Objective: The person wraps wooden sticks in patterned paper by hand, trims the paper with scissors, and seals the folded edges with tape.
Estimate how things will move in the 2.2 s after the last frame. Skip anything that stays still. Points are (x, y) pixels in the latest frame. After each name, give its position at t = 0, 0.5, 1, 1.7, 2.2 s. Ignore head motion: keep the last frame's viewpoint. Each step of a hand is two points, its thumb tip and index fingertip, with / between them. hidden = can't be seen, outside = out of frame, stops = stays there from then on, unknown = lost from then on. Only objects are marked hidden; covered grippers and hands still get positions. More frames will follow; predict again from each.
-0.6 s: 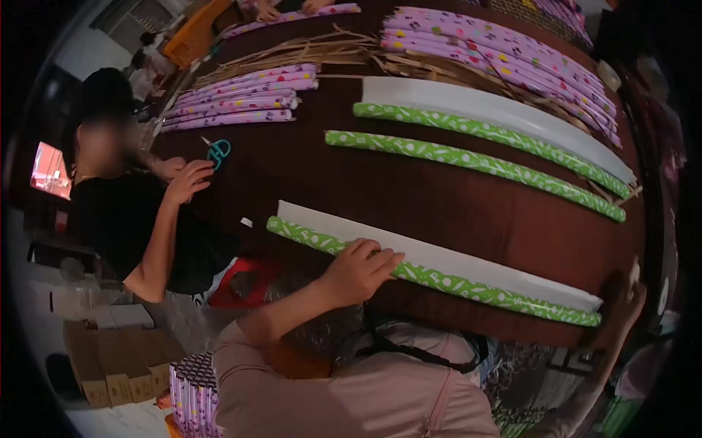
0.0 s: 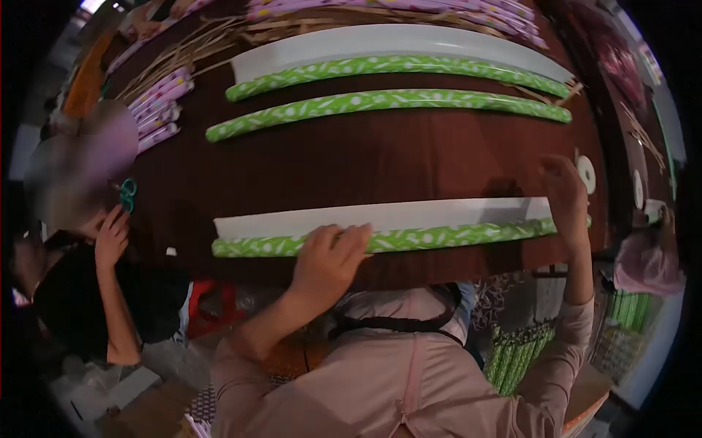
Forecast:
green patterned wrapping paper roll: (397, 232) (394, 232) (371, 234) (355, 239) (349, 239)
left hand: (359, 254)/(366, 227) (367, 261)/(377, 244) (363, 262)/(359, 245) (229, 232)/(202, 212) (229, 230)/(192, 214)
right hand: (541, 175)/(543, 162) (261, 222)/(262, 211) (243, 220)/(235, 218) (234, 225)/(230, 221) (233, 232)/(234, 225)

